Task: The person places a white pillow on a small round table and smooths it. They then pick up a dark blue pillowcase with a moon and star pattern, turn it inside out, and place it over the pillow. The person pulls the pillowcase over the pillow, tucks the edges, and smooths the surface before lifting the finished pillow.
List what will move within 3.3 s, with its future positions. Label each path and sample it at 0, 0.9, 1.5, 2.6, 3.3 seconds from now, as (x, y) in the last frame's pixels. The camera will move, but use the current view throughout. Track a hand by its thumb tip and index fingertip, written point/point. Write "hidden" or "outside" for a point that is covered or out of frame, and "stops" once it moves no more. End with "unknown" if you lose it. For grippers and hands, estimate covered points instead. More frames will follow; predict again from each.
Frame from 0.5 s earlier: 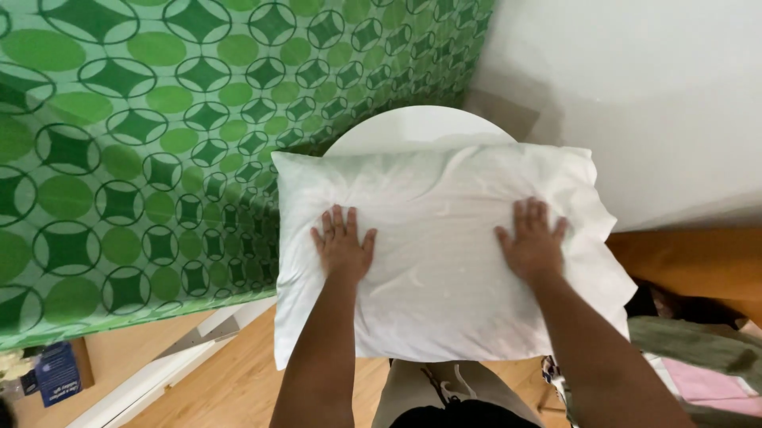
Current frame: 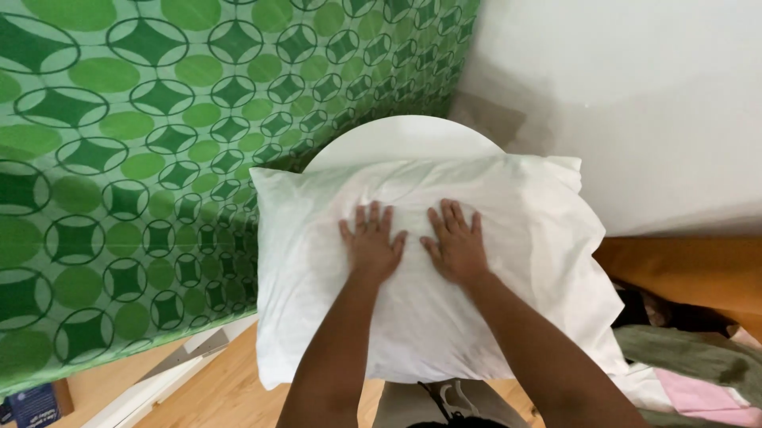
white pillow: (426, 269) (426, 269) (426, 269) outside outside
left hand: (405, 234)/(392, 208) (363, 265)/(342, 236) (361, 285)/(335, 254) outside outside
right hand: (424, 240)/(433, 208) (421, 278)/(429, 239) (443, 289)/(465, 243) outside outside

